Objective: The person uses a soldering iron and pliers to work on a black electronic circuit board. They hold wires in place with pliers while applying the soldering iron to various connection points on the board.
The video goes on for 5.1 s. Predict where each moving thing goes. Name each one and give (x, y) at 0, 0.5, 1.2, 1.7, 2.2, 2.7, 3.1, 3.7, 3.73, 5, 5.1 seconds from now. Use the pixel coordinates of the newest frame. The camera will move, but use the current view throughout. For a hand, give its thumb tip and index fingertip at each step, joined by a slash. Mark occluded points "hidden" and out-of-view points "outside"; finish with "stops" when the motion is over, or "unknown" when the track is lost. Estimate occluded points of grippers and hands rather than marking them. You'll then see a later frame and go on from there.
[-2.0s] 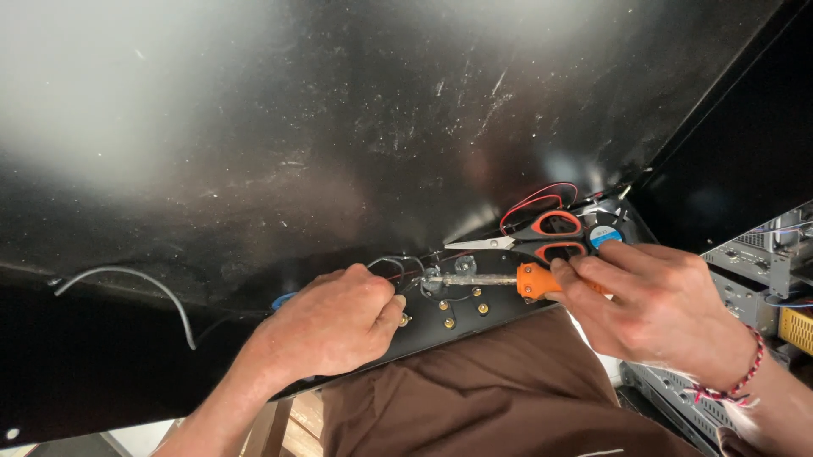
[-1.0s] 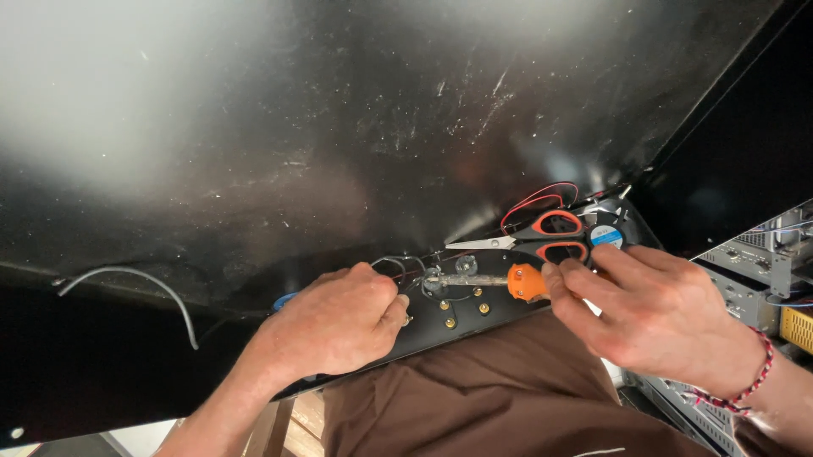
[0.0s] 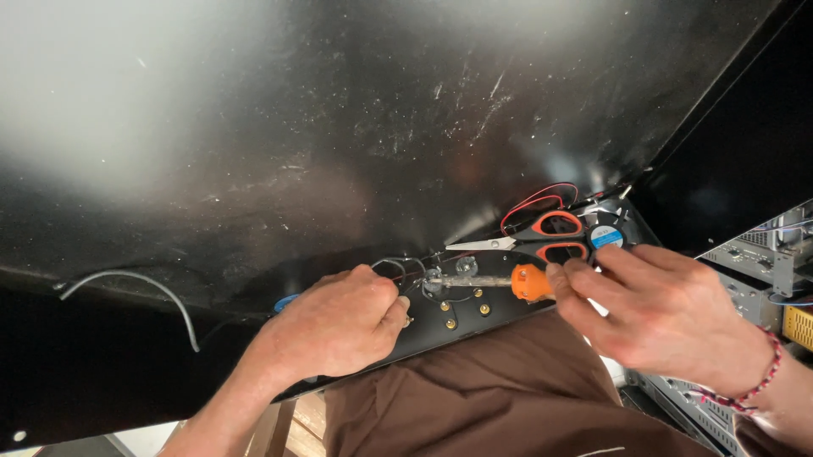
orange-handled soldering iron: (527, 282) (597, 257) (596, 248) (593, 247) (589, 251) (579, 253) (593, 255) (578, 291) (581, 288) (535, 273) (521, 280)
blue-handled pliers: hidden hidden (407, 291) (395, 308) (380, 316) (367, 342) (370, 338) (526, 330) (532, 328) (465, 332) (457, 331)
left hand: (403, 300)/(353, 334) (407, 300)/(357, 334) (410, 297)/(385, 335) (404, 315)/(366, 333) (380, 328)/(355, 344) (372, 365)/(342, 367) (377, 353)/(343, 364) (549, 390)/(526, 337) (557, 392)/(532, 335) (473, 388)/(423, 324) (488, 397)/(428, 330)
right hand: (561, 264)/(573, 282) (631, 271)/(645, 245) (629, 258)/(638, 234) (622, 260)/(632, 234) (619, 265)/(626, 236) (604, 265)/(618, 241) (622, 269)/(641, 251) (548, 342)/(553, 313) (543, 343)/(552, 312) (494, 343)/(500, 328) (484, 348)/(493, 332)

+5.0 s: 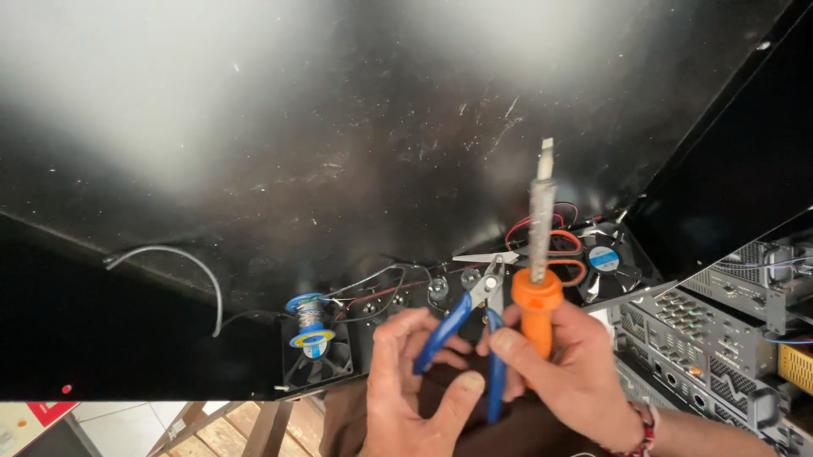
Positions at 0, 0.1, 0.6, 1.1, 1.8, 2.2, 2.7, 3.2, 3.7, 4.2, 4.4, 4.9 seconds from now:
orange-handled soldering iron: (537, 277) (524, 283) (509, 313) (646, 265) (636, 269) (636, 272) (633, 275) (512, 280) (527, 255) (565, 246) (605, 250) (618, 267)
blue-handled pliers: (470, 328) (463, 326) (462, 362) (401, 332) (391, 320) (401, 331) hidden hidden hidden hidden hidden hidden
black wire with teal connector: (389, 268) (389, 268) (389, 268) (389, 268) (389, 268) (342, 315) (412, 307) (492, 325) (514, 290) (524, 279) (529, 288) (511, 324)
left hand: (477, 377)/(432, 316) (490, 387)/(437, 321) (496, 409)/(476, 357) (417, 350)/(398, 346) (408, 331)/(376, 304) (410, 351)/(382, 304) (430, 323)/(428, 296) (446, 326)/(436, 297) (416, 307)/(419, 281) (415, 307)/(416, 288) (413, 306)/(412, 290) (388, 326)/(398, 319)
right hand: (497, 340)/(503, 327) (487, 345)/(496, 331) (477, 366)/(488, 379) (572, 307)/(566, 318) (570, 312)/(561, 312) (570, 309)/(561, 314) (571, 313)/(564, 312) (489, 325)/(493, 305) (497, 294)/(509, 284) (515, 285)/(526, 272) (535, 294)/(545, 286) (613, 319)/(605, 282)

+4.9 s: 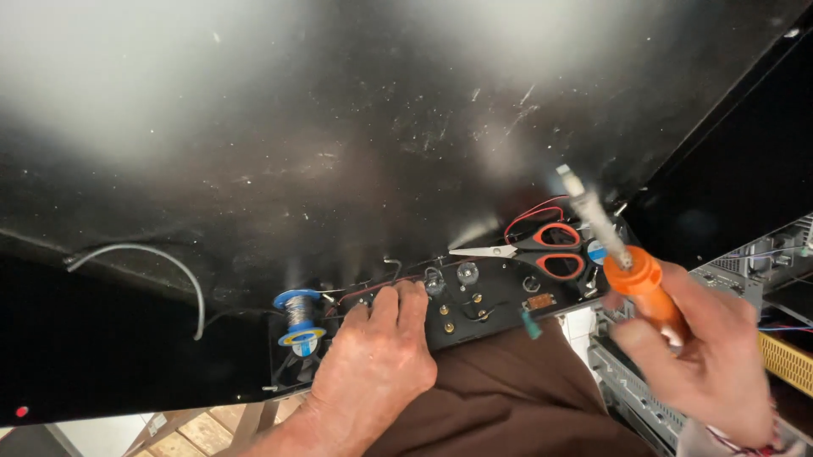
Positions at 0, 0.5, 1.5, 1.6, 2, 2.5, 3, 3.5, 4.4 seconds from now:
orange-handled soldering iron: (626, 264) (566, 276) (525, 268) (523, 269) (520, 266) (514, 266) (515, 267) (517, 269) (519, 262)
left hand: (386, 324)/(395, 317) (365, 326)/(379, 346) (368, 318)/(372, 343) (368, 318)/(371, 344) (372, 321)/(379, 334) (366, 316)/(373, 335) (368, 317)/(375, 337) (355, 313)/(366, 338) (369, 315)/(373, 344)
right hand: (621, 319)/(612, 279) (607, 291)/(588, 256) (559, 268)/(533, 252) (558, 268)/(533, 250) (552, 266)/(527, 251) (541, 259)/(527, 249) (543, 253)/(530, 253) (549, 258)/(535, 254) (546, 257)/(531, 242)

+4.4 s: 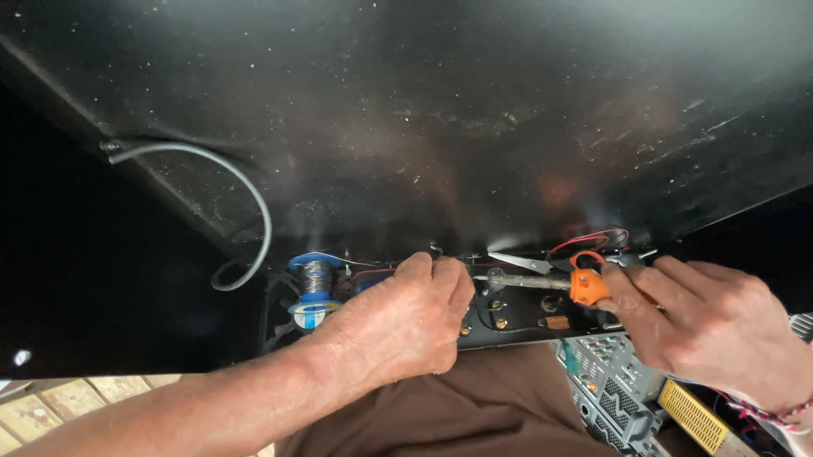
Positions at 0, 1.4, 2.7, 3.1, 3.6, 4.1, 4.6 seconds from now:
blue-handled pliers: (368, 286) (392, 280) hidden hidden hidden (419, 297) (415, 358)
left hand: (402, 301)/(396, 332) (418, 305)/(402, 325) (415, 293)/(403, 301) (394, 290)/(396, 313) (385, 284)/(393, 322) (410, 317)/(402, 272) (422, 384)/(418, 401)
right hand: (612, 287)/(606, 269) (616, 306)/(614, 287) (604, 294)/(607, 291) (604, 294)/(604, 288) (608, 295)/(602, 286) (601, 305)/(605, 288) (603, 305)/(604, 285)

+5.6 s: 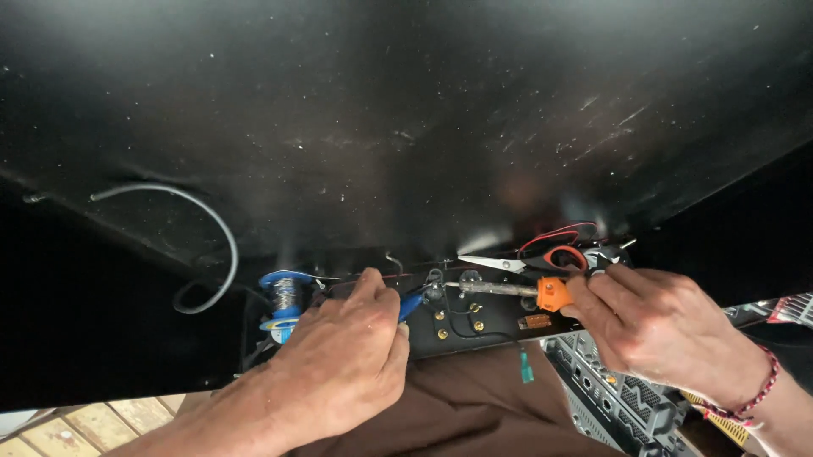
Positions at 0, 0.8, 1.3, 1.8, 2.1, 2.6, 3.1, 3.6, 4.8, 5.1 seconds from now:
blue-handled pliers: (408, 303) (423, 289) (428, 290) (432, 290) (434, 290) (434, 299) stops
left hand: (400, 326)/(381, 340) (406, 324)/(389, 329) (415, 320)/(404, 311) (410, 326)/(406, 305) (405, 338)/(409, 282) (414, 344)/(407, 325) (420, 346)/(409, 324) (423, 347)/(411, 326) (420, 335)/(410, 334) (411, 340)/(407, 331)

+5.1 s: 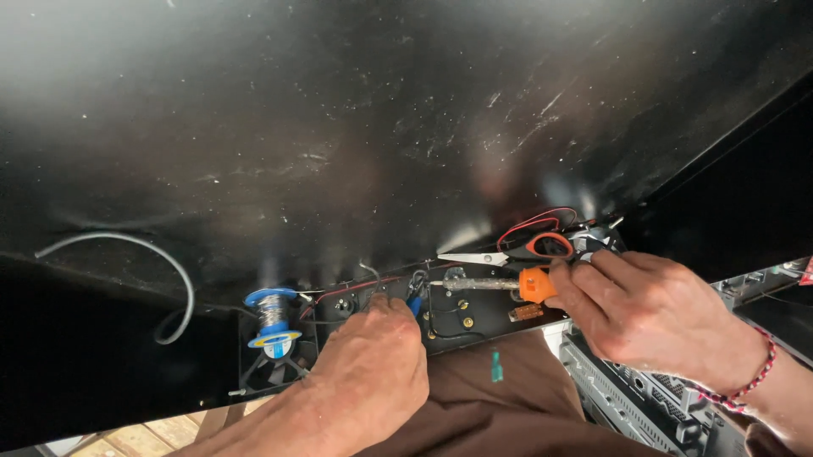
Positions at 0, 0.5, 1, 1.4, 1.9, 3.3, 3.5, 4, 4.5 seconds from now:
left hand: (397, 345)/(395, 335) (397, 348)/(393, 333) (396, 349)/(394, 334) (399, 348)/(396, 331) (386, 353)/(391, 338) (379, 359)/(386, 335) stops
right hand: (559, 277)/(563, 264) (558, 280)/(564, 261) (559, 283)/(563, 262) (565, 283)/(572, 267) (567, 288)/(567, 275) (552, 295)/(551, 278) stops

